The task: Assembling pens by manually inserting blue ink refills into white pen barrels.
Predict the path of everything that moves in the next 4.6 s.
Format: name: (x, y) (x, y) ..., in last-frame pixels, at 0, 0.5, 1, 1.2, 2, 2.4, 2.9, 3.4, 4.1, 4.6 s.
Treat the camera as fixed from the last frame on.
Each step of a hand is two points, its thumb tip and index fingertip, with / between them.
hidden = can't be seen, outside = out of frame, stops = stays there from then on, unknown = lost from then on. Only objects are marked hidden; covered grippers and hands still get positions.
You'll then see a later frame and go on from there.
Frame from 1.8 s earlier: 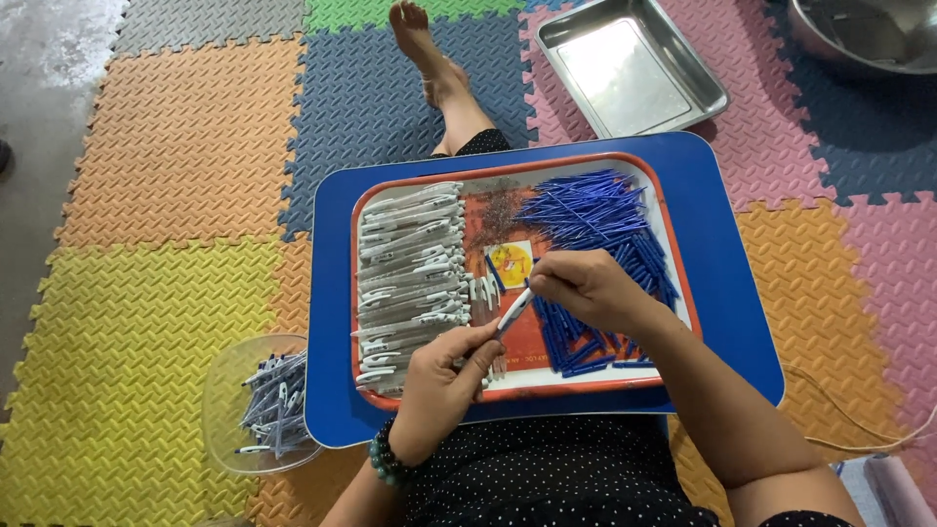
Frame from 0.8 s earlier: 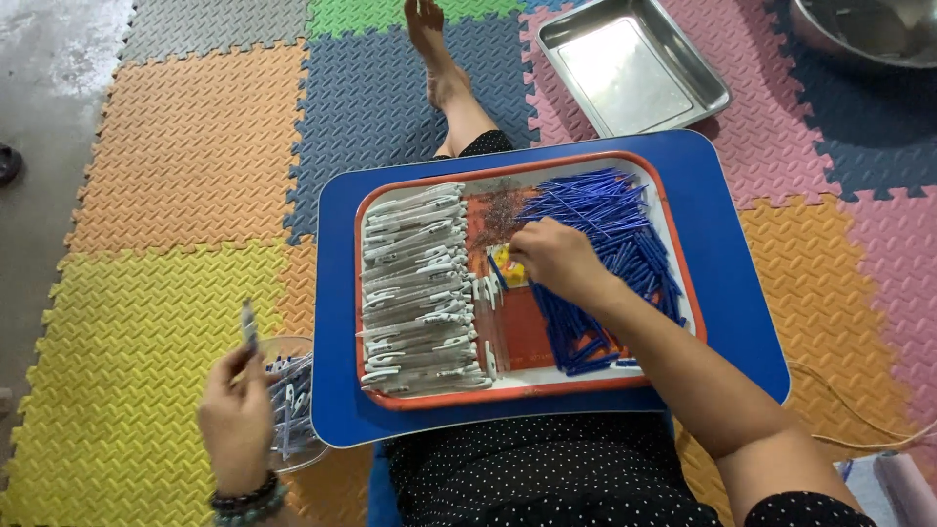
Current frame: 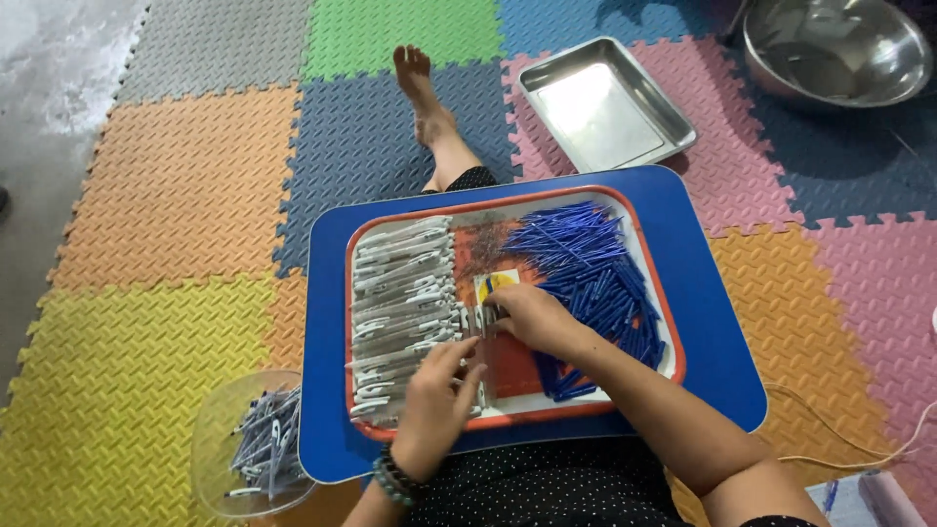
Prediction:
white pen barrel: (488, 340) (505, 356) (513, 367) (515, 369) (501, 364) (503, 368) (505, 367) (502, 369) (496, 361) (496, 355)
thin blue ink refill: hidden hidden hidden hidden hidden (588, 280) (545, 299) (504, 321) hidden hidden
left hand: (479, 372)/(477, 340) (506, 372)/(507, 346) (517, 376)/(518, 354) (521, 374)/(521, 354) (510, 379)/(495, 338) (514, 379)/(502, 340) (513, 376)/(508, 346) (511, 378)/(501, 339) (505, 379)/(494, 340) (506, 373)/(494, 336)
right hand: (502, 327)/(491, 306) (515, 315)/(504, 303) (521, 335)/(513, 327) (525, 347)/(518, 338) (578, 256)/(580, 247) (606, 274)/(606, 266) (557, 294)/(578, 268) (522, 304)/(507, 293) (492, 297)/(508, 282) (507, 305)/(499, 252)

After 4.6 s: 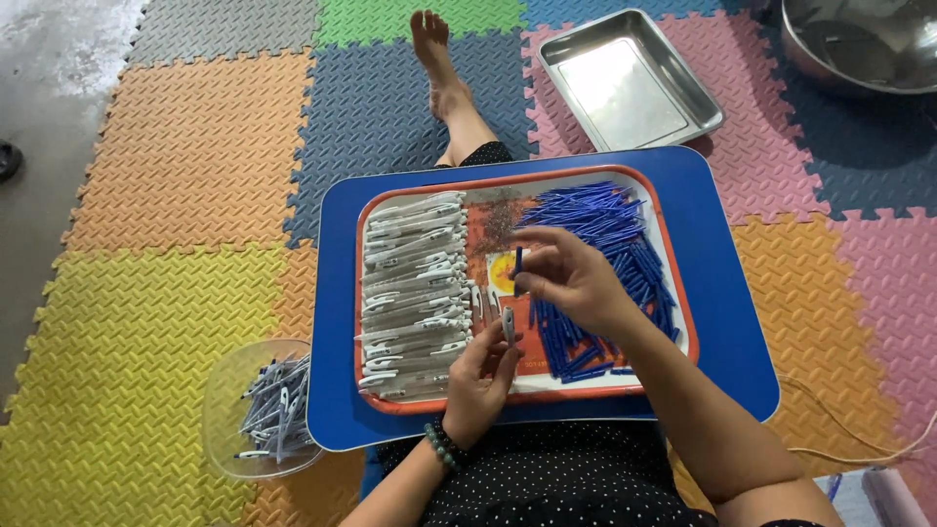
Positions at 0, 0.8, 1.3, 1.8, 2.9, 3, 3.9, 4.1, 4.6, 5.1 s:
white pen barrel: (508, 338) (516, 329) (511, 334) (511, 341) (502, 342) (500, 343) (319, 328) (255, 352) (260, 367) hidden
white pen barrel: (495, 306) (495, 306) (495, 306) (495, 306) (495, 306) (495, 306) (495, 306) (495, 306) (495, 306) (505, 328)
left hand: (517, 357)/(506, 320) (515, 336)/(516, 308) (510, 340)/(511, 316) (505, 350)/(516, 327) (498, 351)/(511, 334) (496, 351)/(510, 336) (317, 333)/(328, 321) (258, 358)/(256, 344) (279, 348)/(261, 334) (520, 368)/(502, 339)
right hand: (521, 288)/(515, 234) (541, 260)/(532, 245) (532, 271)/(526, 273) (533, 281)/(523, 281) (524, 283)/(519, 284) (522, 285)/(514, 278) (502, 276)/(491, 266) (487, 279)/(489, 272) (498, 291)/(495, 288) (518, 293)/(516, 288)

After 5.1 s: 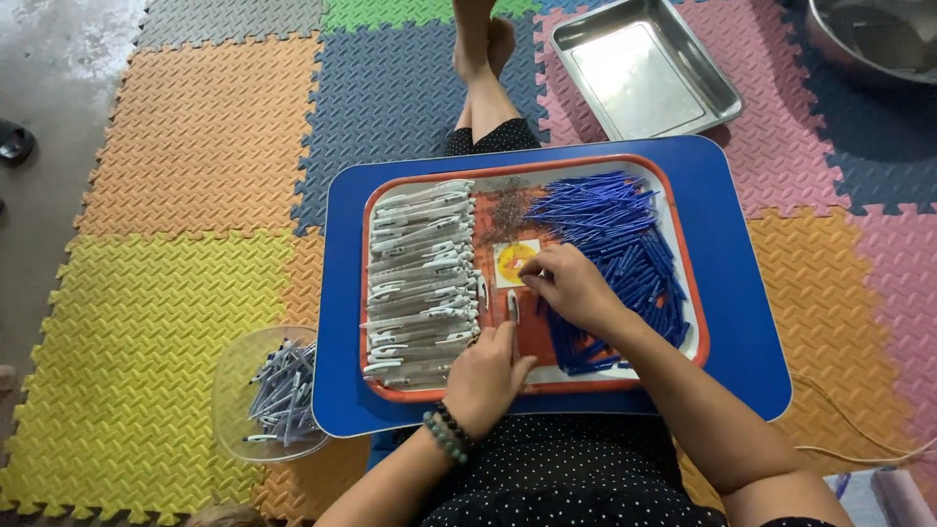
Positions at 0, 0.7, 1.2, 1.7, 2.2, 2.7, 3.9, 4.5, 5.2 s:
white pen barrel: (514, 319) (525, 321) (519, 334) (516, 322) (519, 321) (523, 323) (517, 316) (524, 319) (535, 310)
left hand: (529, 360)/(510, 330) (525, 342)/(528, 321) (528, 345)/(530, 328) (524, 345)/(521, 313) (525, 346)/(523, 316) (526, 347)/(528, 320) (522, 346)/(518, 311) (527, 347)/(525, 316) (530, 345)/(534, 311)
right hand: (528, 284)/(526, 279) (538, 284)/(540, 269) (599, 232)/(600, 223) (603, 226)/(604, 221) (607, 256)/(596, 252) (614, 247)/(602, 243) (538, 309)/(533, 305) (555, 259)/(556, 238) (567, 254)/(566, 244)

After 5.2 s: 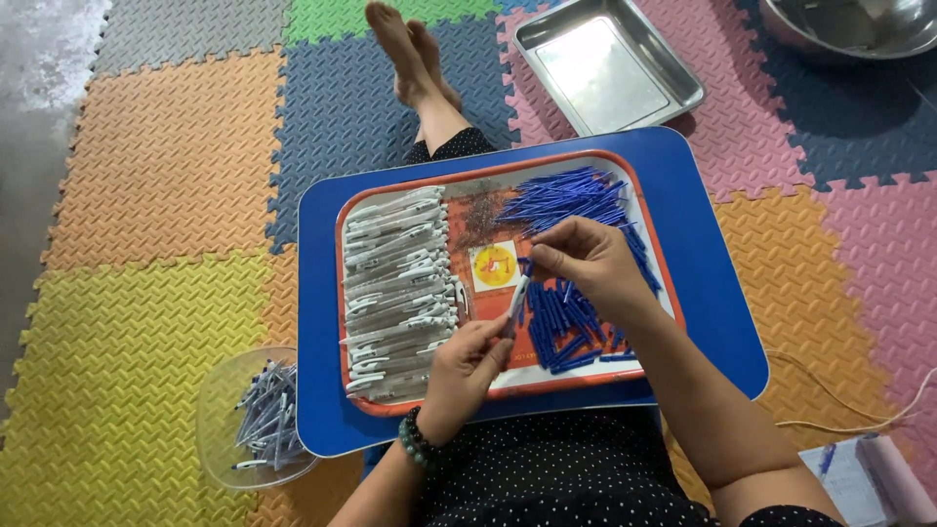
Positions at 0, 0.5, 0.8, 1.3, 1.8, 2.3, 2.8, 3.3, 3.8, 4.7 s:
white pen barrel: (511, 313) (502, 324) (500, 326) (496, 329) (494, 332) (496, 331) (487, 328) (460, 328) (247, 358) hidden
left hand: (509, 349)/(511, 314) (500, 356)/(504, 327) (496, 358)/(503, 331) (496, 362)/(501, 335) (494, 366)/(498, 337) (492, 362)/(501, 335) (486, 357)/(492, 330) (454, 348)/(469, 311) (244, 366)/(240, 350) (378, 352)/(369, 330)
right hand: (537, 256)/(536, 246) (524, 269)/(521, 270) (523, 271)/(516, 272) (513, 273)/(515, 280) (510, 273)/(513, 281) (514, 271)/(509, 275) (506, 273)/(503, 269) (502, 273)/(487, 255) (483, 269)/(481, 260) (493, 330)/(482, 333)

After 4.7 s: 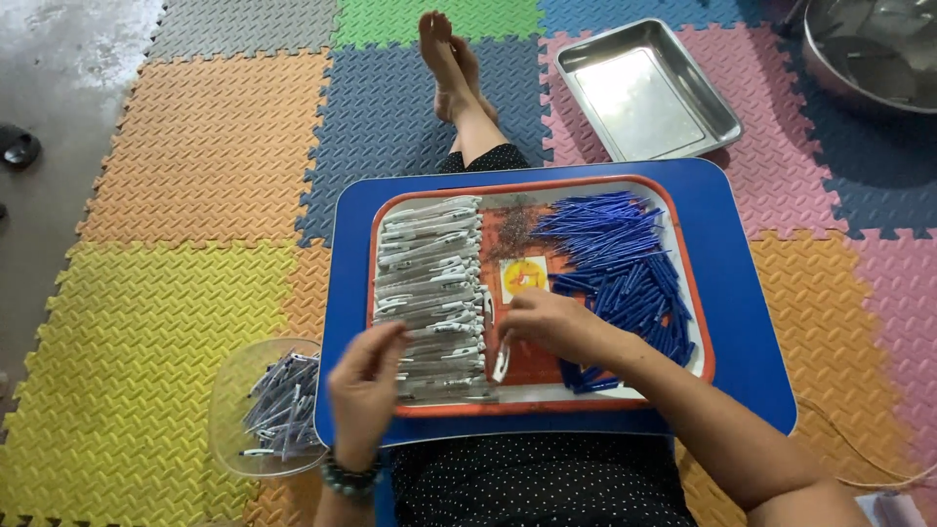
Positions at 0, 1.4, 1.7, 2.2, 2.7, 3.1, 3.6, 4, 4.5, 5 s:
white pen barrel: (504, 351) (538, 346) (538, 352) (525, 329) (532, 328) (535, 331) (539, 336) (530, 337) (524, 324) (525, 325)
thin blue ink refill: hidden hidden hidden (598, 254) (568, 285) (572, 285) hidden hidden hidden hidden
left hand: (405, 347)/(399, 324) (530, 373)/(537, 337) (541, 361)/(545, 342) (530, 357)/(525, 317) (532, 359)/(532, 320) (532, 363)/(533, 320) (535, 360)/(539, 327) (531, 363)/(529, 326) (524, 356)/(525, 323) (519, 358)/(524, 326)
right hand: (517, 338)/(506, 339) (561, 321)/(552, 309) (626, 239)/(620, 230) (626, 246)/(615, 235) (606, 277)/(593, 272) (621, 269)/(600, 263) (584, 285)/(557, 277) (584, 279)/(581, 275) (569, 289)/(563, 254) (577, 285)/(567, 258)

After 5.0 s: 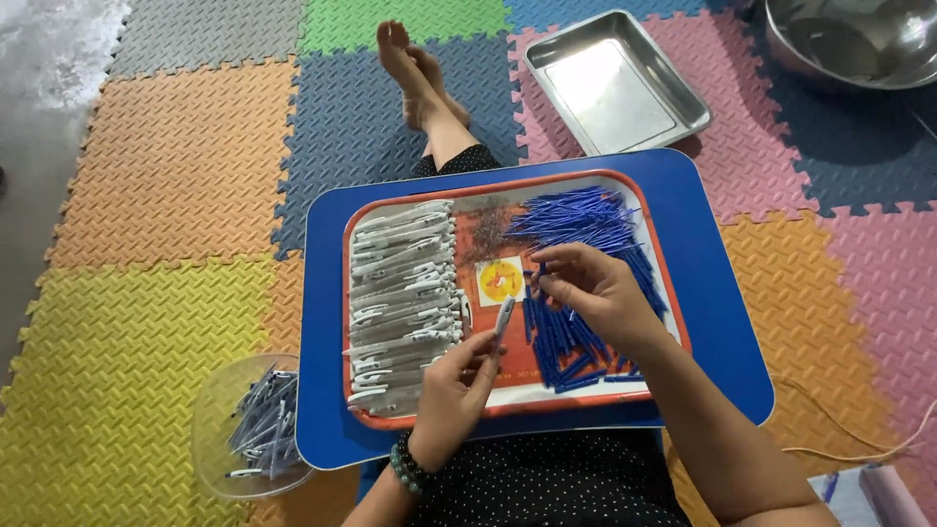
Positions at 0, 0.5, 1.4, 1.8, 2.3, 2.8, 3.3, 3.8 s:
white pen barrel: (498, 331) (503, 336) (493, 335) (491, 337) (291, 333) hidden hidden hidden
white pen barrel: (466, 316) (466, 316) (466, 316) (466, 316) (466, 316) (466, 316) (467, 305) (508, 323)
left hand: (496, 365)/(498, 332) (499, 370)/(502, 338) (486, 358)/(492, 335) (484, 357)/(493, 337) (301, 349)/(291, 331) (327, 354)/(319, 340) (470, 324)/(466, 302) (509, 332)/(505, 308)
right hand: (547, 287)/(536, 261) (542, 282)/(540, 253) (533, 282)/(526, 273) (526, 293)/(519, 288) (526, 261)/(524, 255) (513, 273)/(516, 265) (519, 271)/(514, 250) (515, 265)/(505, 246)

